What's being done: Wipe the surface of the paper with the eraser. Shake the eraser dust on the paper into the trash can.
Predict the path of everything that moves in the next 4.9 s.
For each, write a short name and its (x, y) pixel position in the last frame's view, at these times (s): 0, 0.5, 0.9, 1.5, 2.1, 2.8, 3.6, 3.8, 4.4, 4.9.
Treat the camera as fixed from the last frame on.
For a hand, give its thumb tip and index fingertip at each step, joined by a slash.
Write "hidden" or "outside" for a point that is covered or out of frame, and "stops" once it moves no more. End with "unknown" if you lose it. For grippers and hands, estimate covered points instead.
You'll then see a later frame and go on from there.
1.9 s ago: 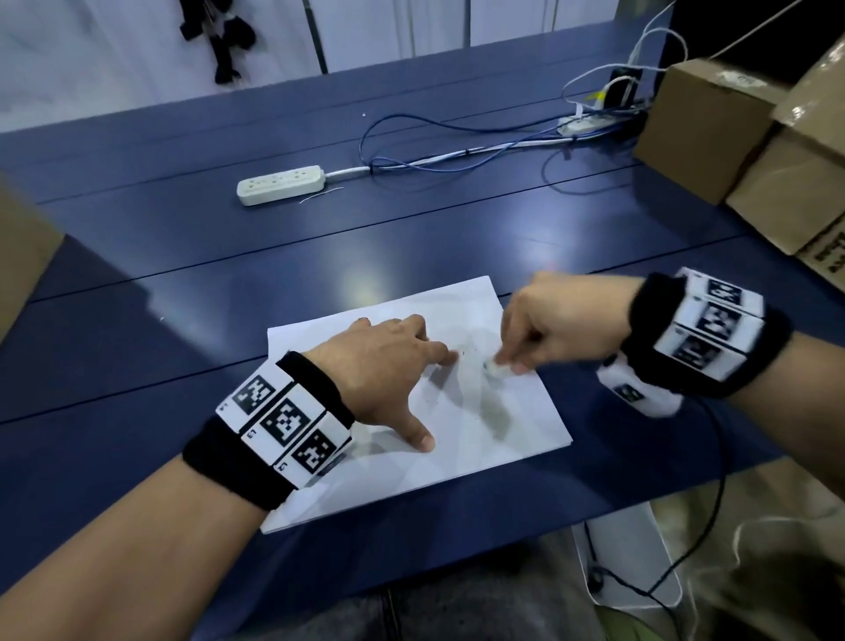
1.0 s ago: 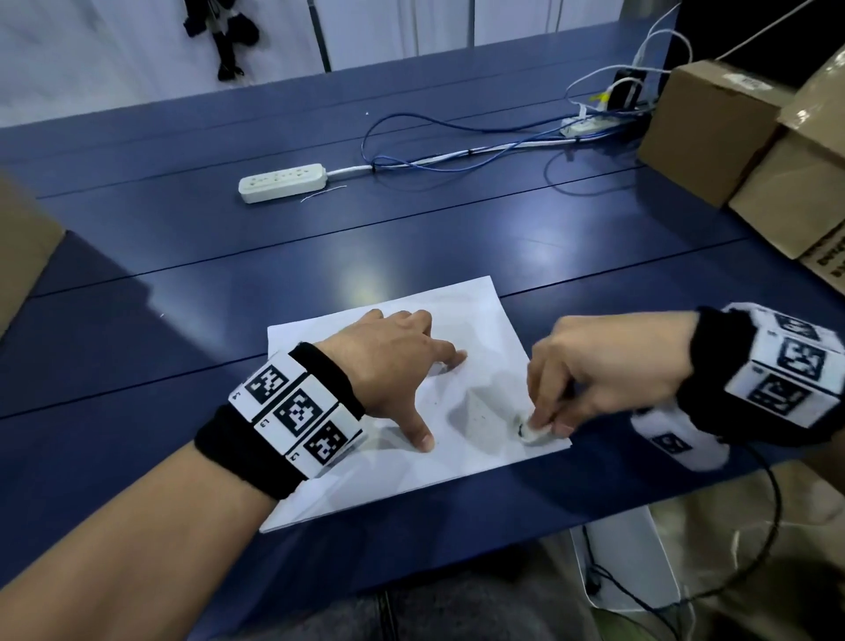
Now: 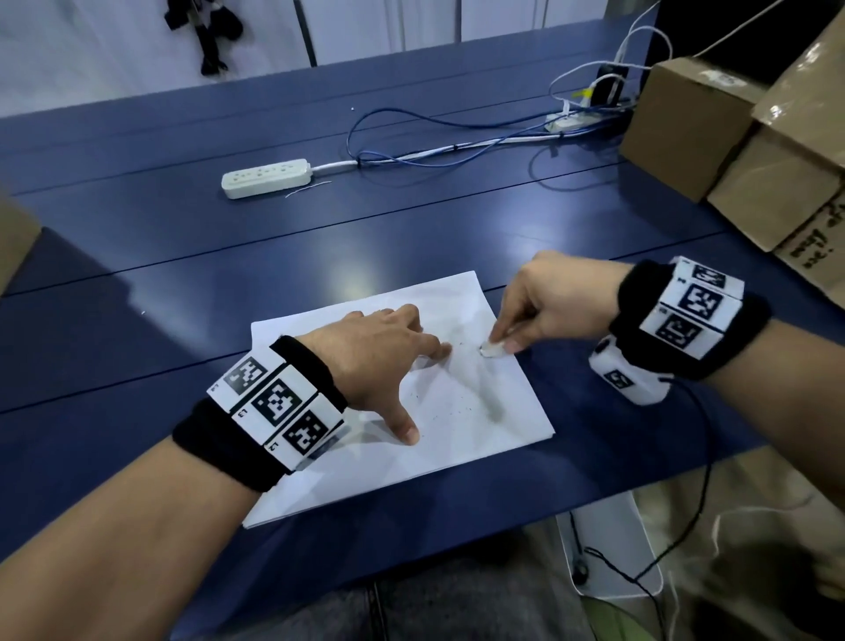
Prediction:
white eraser: (492, 349) (499, 349) (504, 349) (512, 420) (502, 358) (517, 402) (514, 350) (516, 414) (561, 310) hidden
left hand: (421, 439)/(449, 351) (415, 446)/(445, 355) (452, 431)/(471, 351) (466, 439)/(460, 358) (468, 439)/(465, 356) (467, 441)/(462, 356) (466, 443)/(459, 358) (466, 442)/(460, 355) (440, 406)/(419, 310) (279, 398)/(229, 413)
right hand: (502, 352)/(488, 342) (518, 375)/(508, 367) (519, 354)/(504, 342) (525, 418)/(513, 409) (512, 367)/(498, 356) (532, 406)/(512, 394) (522, 360)/(511, 350) (541, 419)/(527, 407) (576, 323)/(582, 312) (514, 327)/(530, 339)

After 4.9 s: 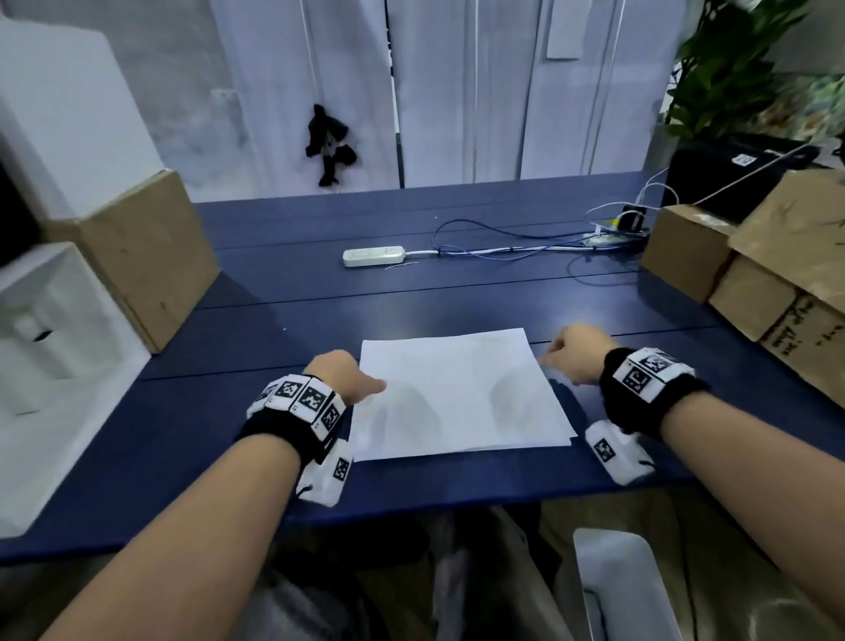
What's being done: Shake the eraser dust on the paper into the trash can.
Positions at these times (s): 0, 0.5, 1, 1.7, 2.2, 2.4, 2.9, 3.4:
stack of white paper sheets: (457, 393) (456, 395) (463, 391) (496, 458) (500, 499) (534, 555) (581, 585) (549, 539)
left hand: (380, 385)/(347, 389) (392, 400)/(364, 381) (395, 384)/(357, 400) (390, 446)/(360, 523) (410, 499)/(417, 502) (439, 538)/(451, 533) (519, 583)/(511, 573) (522, 543)/(513, 543)
right hand: (546, 361)/(557, 371) (515, 360)/(523, 360) (533, 373)/(535, 382) (575, 408)/(573, 406) (578, 443)/(588, 450) (630, 515)/(626, 518) (650, 585)/(653, 589) (565, 530)/(546, 541)

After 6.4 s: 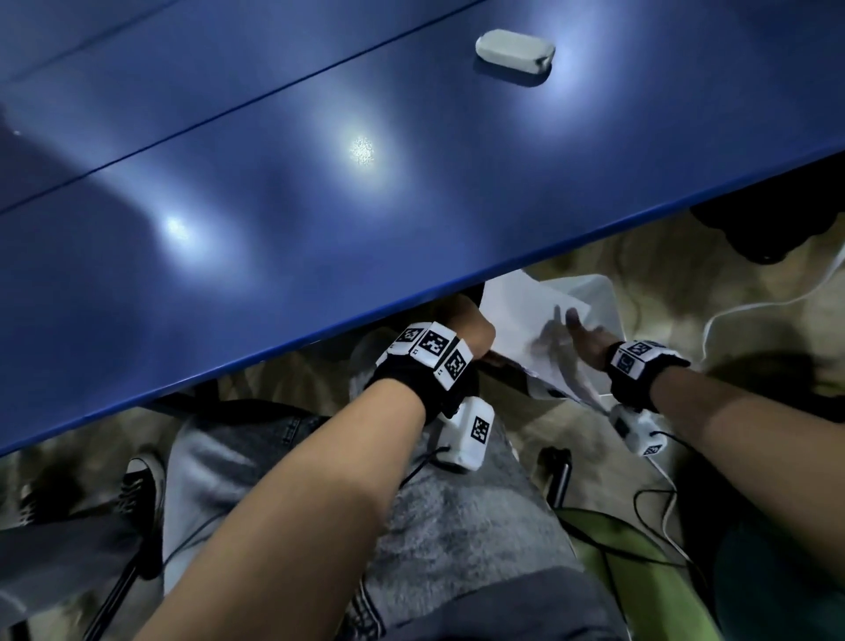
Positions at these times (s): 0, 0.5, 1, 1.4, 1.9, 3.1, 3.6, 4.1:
stack of white paper sheets: (535, 330) (516, 325) (518, 329) (534, 327) (531, 326) (420, 472) (225, 62) (263, 83)
left hand: (478, 328)/(466, 321) (467, 325)/(457, 320) (482, 327)/(469, 319) (493, 328)/(479, 332) (486, 331)/(477, 332) (251, 489)/(267, 480) (74, 104)/(64, 123) (125, 138)/(126, 146)

